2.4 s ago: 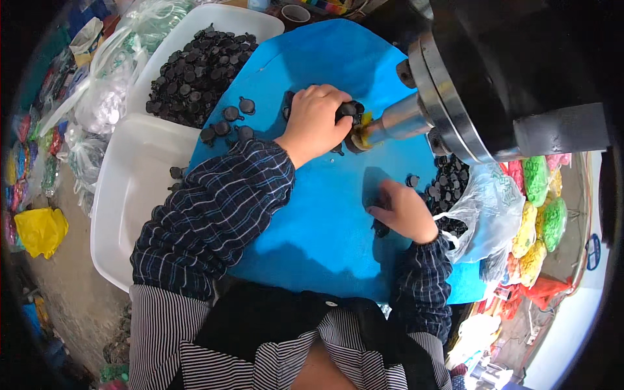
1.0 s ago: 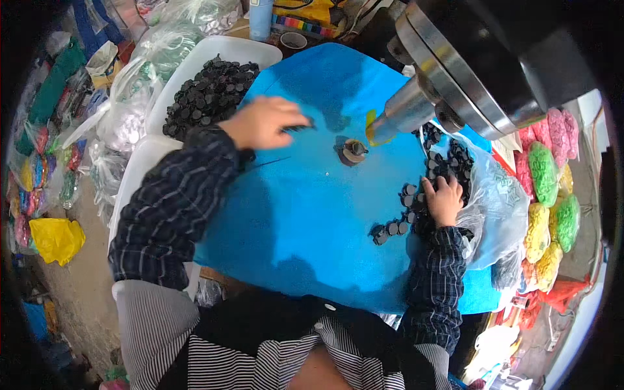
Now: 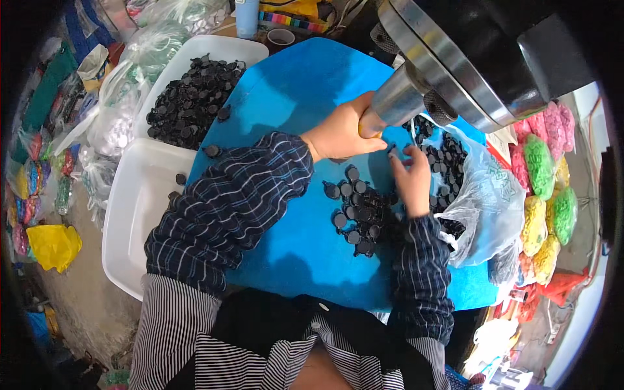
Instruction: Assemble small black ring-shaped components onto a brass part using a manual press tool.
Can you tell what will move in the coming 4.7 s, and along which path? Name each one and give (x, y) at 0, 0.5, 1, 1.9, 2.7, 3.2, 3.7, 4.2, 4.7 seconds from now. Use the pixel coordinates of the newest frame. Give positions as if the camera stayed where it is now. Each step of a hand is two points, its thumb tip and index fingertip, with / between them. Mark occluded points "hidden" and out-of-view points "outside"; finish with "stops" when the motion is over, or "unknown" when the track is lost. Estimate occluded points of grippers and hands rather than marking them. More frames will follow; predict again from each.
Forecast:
black round plastic cap: (393, 152) (365, 151) hidden hidden hidden hidden hidden hidden hidden
black round plastic cap: hidden hidden hidden hidden (370, 170) (369, 162) (349, 145) (337, 136) (325, 128)
black round plastic cap: (331, 190) (331, 190) (331, 190) (331, 190) (331, 190) (331, 190) (331, 190) (340, 186) (347, 145)
left hand: (384, 149)/(387, 105) (344, 153)/(340, 137) (320, 134)/(319, 122) (341, 175)/(343, 167) (333, 145)/(335, 130) (323, 141)/(326, 131) (328, 134)/(324, 122) stops
right hand: (392, 157)/(405, 151) (362, 159)/(379, 134) (365, 167)/(373, 153) (363, 170)/(370, 171) (364, 174)/(371, 160) (366, 168)/(379, 156) (348, 152)/(358, 134) (338, 195)/(346, 178) (350, 156)/(362, 145)

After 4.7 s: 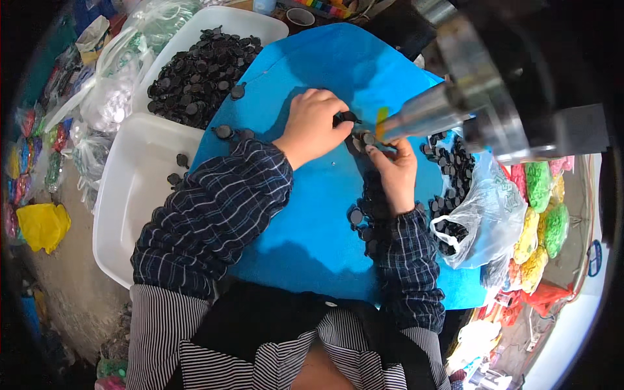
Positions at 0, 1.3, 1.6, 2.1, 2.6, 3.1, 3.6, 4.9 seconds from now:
left hand: (347, 126)/(344, 112) (360, 144)/(362, 129) (342, 122)/(341, 108) (360, 142)/(361, 127) (346, 125)/(345, 109) (358, 131)/(354, 116) (350, 134)/(351, 118) (350, 127)/(349, 111)
right hand: (368, 150)/(381, 140) (384, 158)/(395, 149) (403, 164)/(420, 158) (379, 154)/(397, 144) (386, 180)/(383, 152) (367, 145)/(384, 133) (377, 165)/(388, 152) (355, 190)/(365, 171)

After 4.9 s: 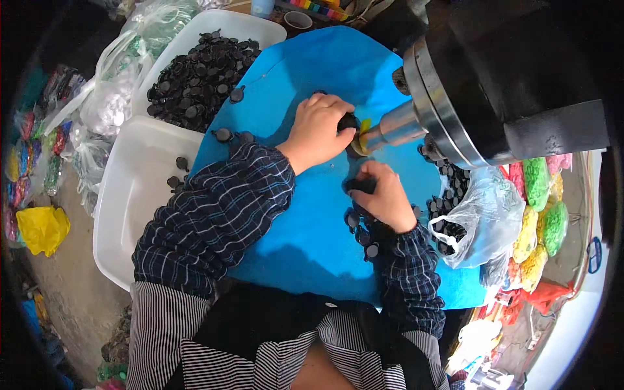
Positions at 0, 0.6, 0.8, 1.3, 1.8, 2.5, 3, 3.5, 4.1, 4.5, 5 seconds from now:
black round plastic cap: hidden hidden hidden hidden hidden (374, 185) (373, 142) hidden hidden hidden hidden
black round plastic cap: hidden hidden hidden hidden hidden (360, 204) (360, 204) (360, 204) (364, 198) (375, 147) hidden
black round plastic cap: (353, 218) (353, 218) (353, 218) (353, 218) (353, 218) (353, 218) (353, 218) (353, 218) (353, 218) (353, 218) (361, 205)
left hand: (349, 129)/(348, 113) (345, 126)/(343, 113) (352, 132)/(350, 118) (347, 130)/(346, 115) (361, 144)/(361, 128) (356, 143)/(358, 127) (355, 130)/(353, 115) (348, 133)/(351, 116) (348, 129)/(349, 113) (360, 139)/(360, 124) (352, 135)/(353, 119)
right hand: (355, 191)/(364, 172) (385, 182)/(392, 159) (381, 195)/(388, 175) (375, 164)/(390, 147) (379, 161)/(391, 153) (377, 192)/(385, 176) (381, 145)/(387, 141) (378, 187)/(389, 170) (361, 208)/(369, 192) (378, 156)/(392, 151) (363, 204)/(368, 190)

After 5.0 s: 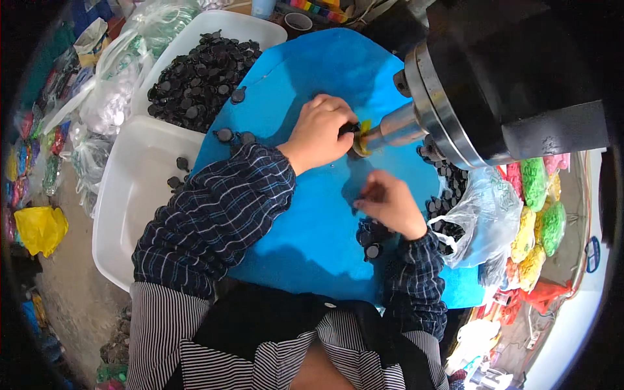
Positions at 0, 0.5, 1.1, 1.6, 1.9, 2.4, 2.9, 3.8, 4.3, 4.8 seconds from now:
black round plastic cap: (359, 205) (366, 141) hidden hidden hidden hidden hidden hidden hidden hidden
black round plastic cap: hidden hidden (365, 192) (365, 192) (365, 192) (365, 192) (365, 192) (367, 144) hidden hidden
black round plastic cap: hidden hidden hidden hidden (369, 176) (371, 178) (365, 143) hidden hidden hidden
left hand: (350, 136)/(350, 120) (348, 131)/(346, 117) (358, 148)/(359, 134) (346, 127)/(344, 111) (352, 137)/(353, 118) (346, 128)/(346, 113) (348, 130)/(349, 115) (349, 133)/(349, 117) (347, 130)/(352, 113) (353, 133)/(352, 119)
right hand: (360, 204)/(366, 190) (378, 160)/(388, 152) (378, 160)/(394, 149) (376, 162)/(378, 144) (386, 158)/(392, 152) (377, 189)/(375, 169) (367, 153)/(377, 141) (379, 159)/(387, 151) (371, 175)/(380, 173) (377, 154)/(384, 148)

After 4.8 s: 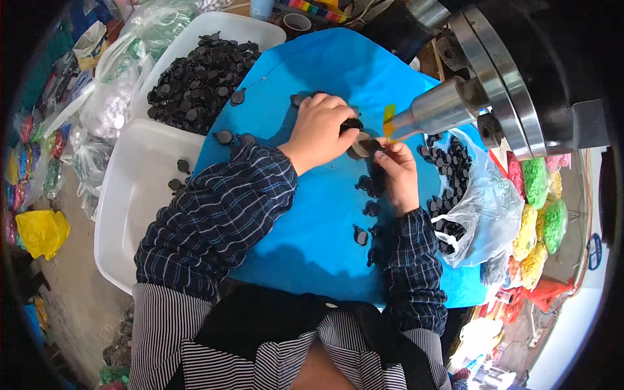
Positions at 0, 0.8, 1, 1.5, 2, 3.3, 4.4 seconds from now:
black round plastic cap: hidden (355, 186) (355, 186) (355, 186) (365, 179) hidden hidden
left hand: (354, 133)/(353, 119) (348, 136)/(355, 121) (362, 153)/(366, 129) (353, 132)/(349, 118) (348, 131)/(350, 116) (353, 130)/(352, 115) (350, 127)/(349, 110)
right hand: (378, 154)/(386, 148) (376, 179)/(382, 160) (374, 179)/(382, 159) (368, 151)/(382, 149) (361, 187)/(372, 173) (378, 160)/(393, 142) (375, 243)/(380, 214)

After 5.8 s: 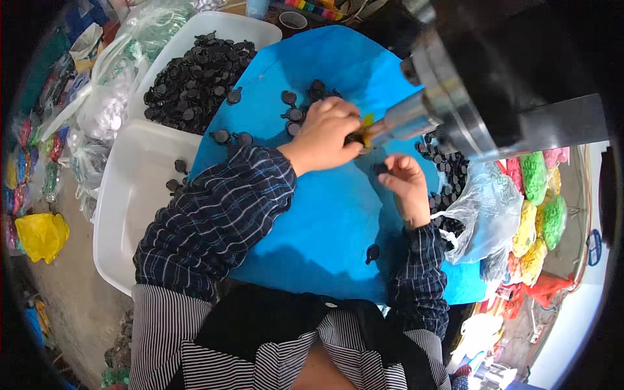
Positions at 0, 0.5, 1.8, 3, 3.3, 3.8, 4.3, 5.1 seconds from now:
black round plastic cap: (372, 253) (372, 253) (369, 142) hidden hidden hidden hidden hidden
black round plastic cap: hidden hidden hidden (385, 156) (386, 157) (368, 141) hidden hidden
left hand: (354, 140)/(356, 127) (343, 118)/(341, 102) (347, 125)/(345, 110) (343, 124)/(341, 109) (347, 122)/(345, 106) stops
right hand: (379, 180)/(394, 167) (375, 223)/(389, 204) (379, 141)/(391, 132) (379, 178)/(386, 165) (385, 162)/(393, 151) (371, 150)/(385, 130) (374, 167)/(374, 151) (382, 180)/(386, 160)

